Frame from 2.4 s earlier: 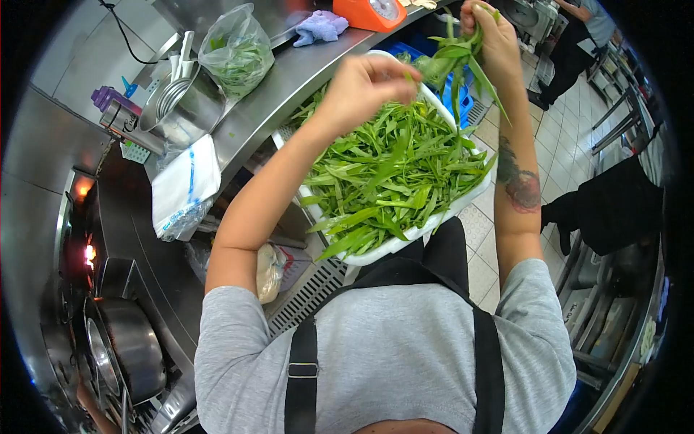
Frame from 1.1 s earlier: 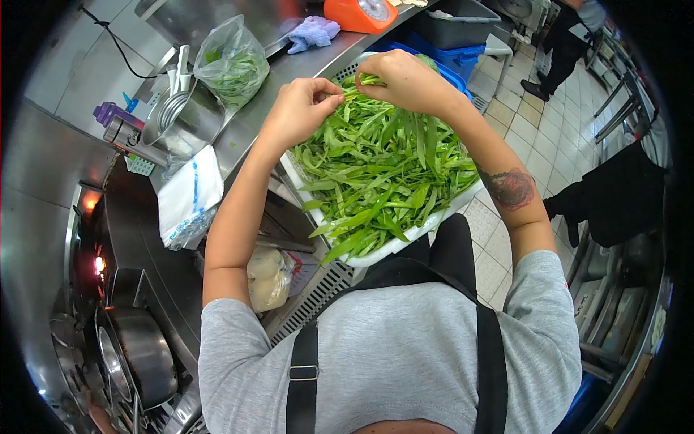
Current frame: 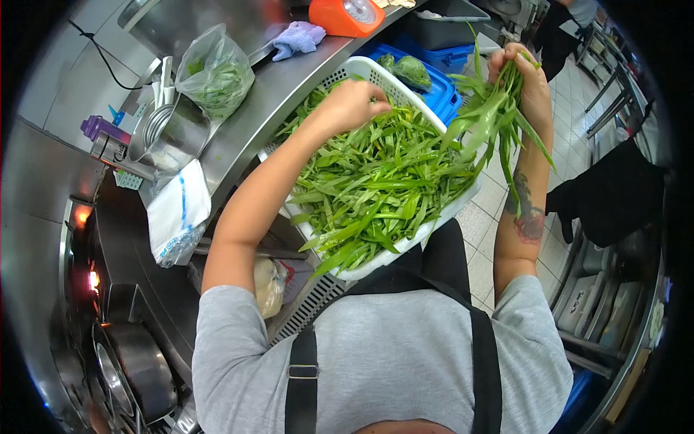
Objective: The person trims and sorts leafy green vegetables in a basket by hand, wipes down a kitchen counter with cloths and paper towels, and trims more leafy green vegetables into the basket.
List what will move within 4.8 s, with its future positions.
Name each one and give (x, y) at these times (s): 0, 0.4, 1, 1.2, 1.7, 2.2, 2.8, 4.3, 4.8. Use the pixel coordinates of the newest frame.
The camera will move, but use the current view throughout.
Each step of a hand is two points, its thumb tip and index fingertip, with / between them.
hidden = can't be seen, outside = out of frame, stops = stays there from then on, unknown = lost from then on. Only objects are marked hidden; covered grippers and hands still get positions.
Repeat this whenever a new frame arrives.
bunch of leafy green stems: (497, 106) (497, 122) (417, 124) (413, 123) (437, 135) (406, 133) (389, 93) (425, 134) (448, 106)
leafy green stem: hidden hidden (355, 88) (367, 94) (343, 96) (353, 112) (370, 64) hidden hidden
left hand: (388, 118)/(383, 108) (367, 95)/(369, 90) (351, 81)/(353, 80) (362, 90)/(363, 88) (321, 80)/(325, 78) (343, 83)/(352, 82) (344, 45)/(346, 38) (337, 108)/(341, 107) (360, 187)/(362, 179)
right hand: (514, 54)/(501, 51) (501, 75)/(487, 71) (380, 76)/(382, 74) (378, 75)/(377, 74) (401, 99)/(413, 94) (362, 86)/(357, 82) (370, 39)/(364, 36) (394, 85)/(391, 79) (441, 45)/(430, 48)

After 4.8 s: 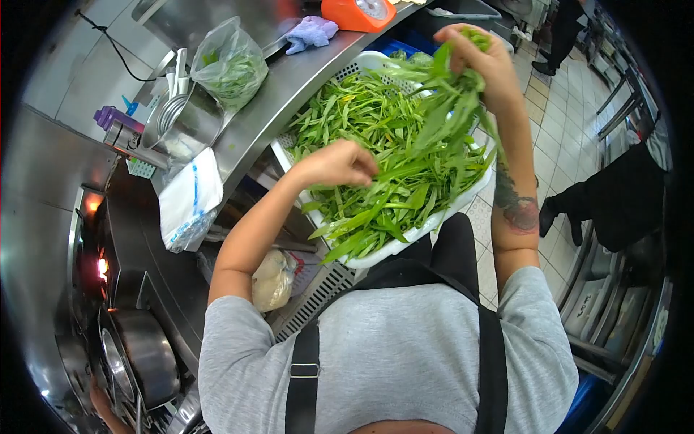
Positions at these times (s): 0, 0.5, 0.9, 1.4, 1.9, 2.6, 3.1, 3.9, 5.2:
bunch of leafy green stems: (455, 95) (471, 122) (454, 129) (422, 113) (418, 126) (469, 82) (414, 101) (451, 58) (411, 123)
long leafy green stem: hidden hidden (322, 83) (332, 70) (347, 80) (335, 87) (359, 56) hidden hidden
left hand: (371, 175)/(373, 168) (369, 99)/(368, 96) (320, 47)/(316, 44) (294, 49)/(301, 43) (314, 70)/(321, 61) (275, 85)/(283, 76) (340, 54)/(348, 46) (374, 101)/(385, 85) (355, 71)/(356, 72)
right hand: (448, 36)/(437, 40) (469, 71)/(463, 72) (435, 80)/(429, 81) (385, 64)/(388, 57) (367, 90)/(370, 80) (447, 31)/(439, 33) (363, 58)/(362, 49) (458, 10)/(447, 10) (368, 78)/(370, 67)

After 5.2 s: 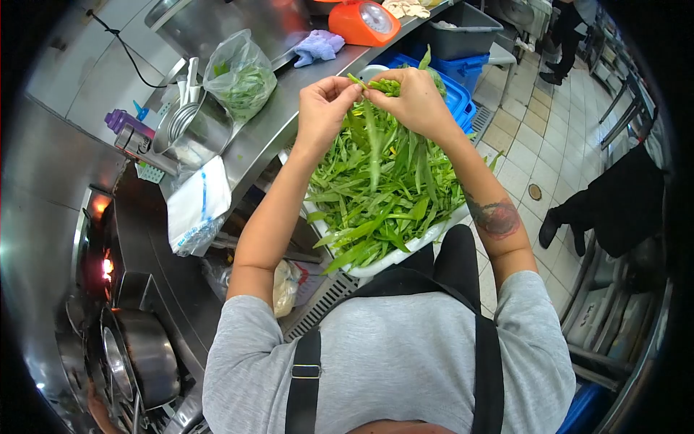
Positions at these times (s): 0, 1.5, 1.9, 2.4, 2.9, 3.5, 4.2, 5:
bunch of leafy green stems: (412, 136) (440, 145) (404, 136) (420, 134) (416, 152) (439, 131) (413, 148) (476, 100)
small green leafy sprig: hidden (313, 78) (315, 61) (352, 178) hidden hidden hidden hidden
left hand: (360, 86)/(361, 87) (306, 78)/(309, 75) (307, 75)/(316, 70) (350, 183)/(362, 161) (357, 105)/(350, 91) (349, 110)/(349, 98) (353, 93)/(350, 93) (387, 139)/(383, 127)
right hand: (372, 92)/(374, 82) (407, 103)/(407, 105) (366, 89)/(369, 101) (382, 92)/(390, 90) (373, 127)/(385, 108) (397, 85)/(409, 77) (367, 105)/(369, 93) (488, 42)/(473, 42)

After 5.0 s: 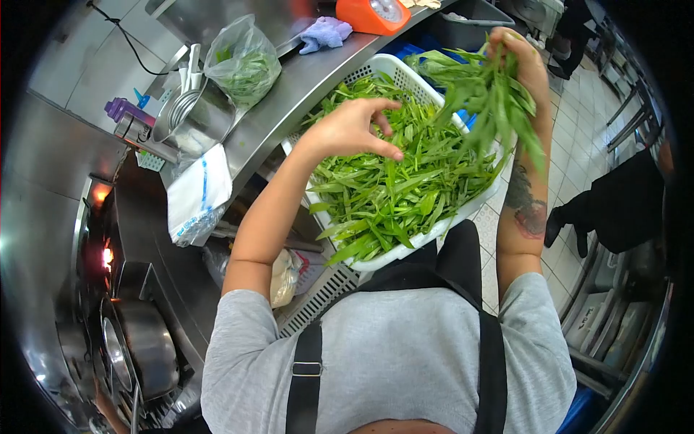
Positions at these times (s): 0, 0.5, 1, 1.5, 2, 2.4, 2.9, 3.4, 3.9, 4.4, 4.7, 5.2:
bunch of leafy green stems: (490, 95) (520, 155) (484, 139) (440, 137) (426, 120) (458, 106) (467, 125) (469, 127) (406, 143) (412, 124) (407, 121) (456, 101)
thin leafy green stem: hidden hidden (341, 64) (355, 69) (380, 52) hidden hidden hidden hidden hidden hidden hidden
long leafy green stem: hidden hidden hidden hidden hidden hidden hidden hidden (341, 79) (365, 74) (353, 85) (326, 89)
left hand: (395, 130)/(391, 118) (379, 115)/(382, 110) (326, 56)/(320, 55) (334, 69)/(331, 77) (369, 60)/(370, 67) (366, 176)/(354, 178) (372, 120)/(372, 116) (348, 101)/(346, 100) (324, 68)/(323, 73) (320, 89)/(319, 90) (341, 47)/(348, 49) (284, 50)/(298, 49)
right hand: (504, 36)/(489, 35) (532, 98)/(518, 99) (471, 80)/(459, 84) (389, 88)/(391, 79) (401, 66)/(394, 67) (444, 52)/(433, 49) (470, 62)/(461, 66) (467, 66)/(458, 70) (363, 105)/(369, 92) (369, 84)/(370, 87) (363, 90)/(366, 91) (415, 56)/(418, 50)

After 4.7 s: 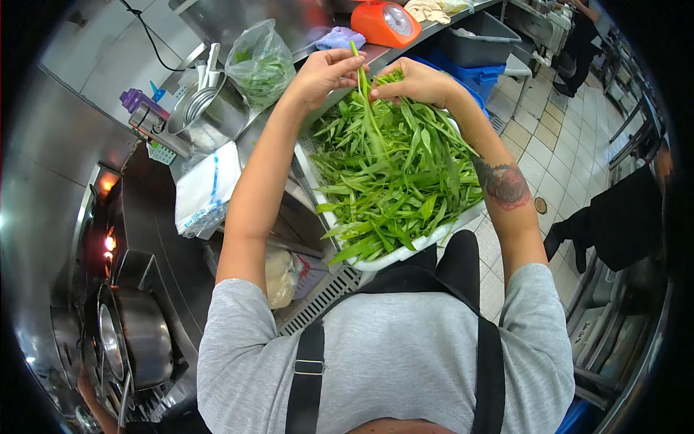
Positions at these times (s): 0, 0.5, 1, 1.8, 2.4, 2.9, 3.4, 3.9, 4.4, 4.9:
bunch of leafy green stems: (414, 128) (460, 112) (468, 112) (423, 125) (428, 89) (418, 94) (493, 86) (520, 112) (420, 130) (443, 126)
long leafy green stem: (365, 92) (340, 94) (332, 100) (369, 75) (380, 60) (380, 46) hidden hidden hidden hidden
long leafy green stem: hidden hidden hidden hidden hidden hidden hidden (377, 119) (369, 67) (410, 76)
left hand: (356, 56)/(363, 58) (303, 55)/(316, 55) (293, 74)/(305, 68) (333, 76)/(341, 72) (357, 54)/(369, 50) (382, 32)/(380, 22) (413, 148)/(418, 134) (376, 103)/(375, 100) (373, 70)/(367, 69) (364, 156)/(366, 151)
right hand: (374, 97)/(378, 98) (424, 68)/(427, 63) (432, 63)/(438, 58) (399, 75)/(393, 75) (405, 36)/(399, 35) (409, 34)/(406, 23) (505, 35)/(498, 24) (537, 60)/(525, 55) (385, 85)/(394, 73) (418, 81)/(417, 84)

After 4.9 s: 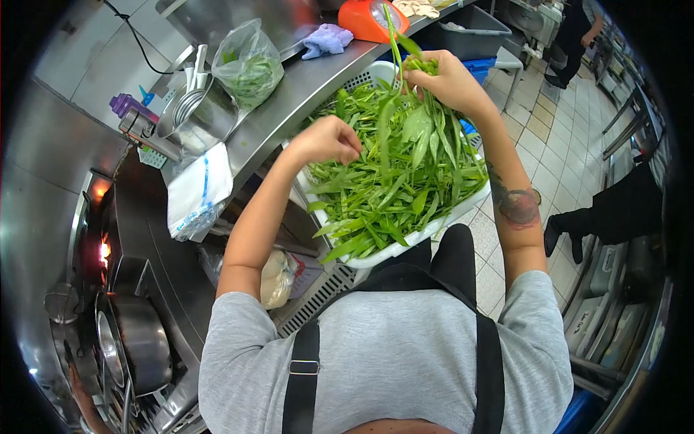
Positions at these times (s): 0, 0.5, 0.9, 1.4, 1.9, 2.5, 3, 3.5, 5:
bunch of leafy green stems: (432, 119) (426, 132) (422, 116) (482, 111) (429, 125) (411, 116) (468, 83) (412, 52) outside
long leafy green stem: (397, 71) (364, 80) (369, 63) (304, 85) (334, 86) (365, 74) (334, 84) hidden hidden
left hand: (353, 152)/(355, 148) (345, 59)/(347, 59) (347, 56)/(349, 57) (272, 68)/(287, 54) (318, 72)/(321, 65) (351, 69)/(353, 69) (354, 99)/(350, 96) (428, 62)/(391, 22) (299, 9)/(271, 4)
right hand: (405, 76)/(404, 78) (399, 89)/(394, 76) (411, 61)/(409, 57) (473, 60)/(467, 60) (397, 82)/(401, 69) (392, 75)/(388, 66) (473, 25)/(463, 25) (404, 23)/(397, 21) outside

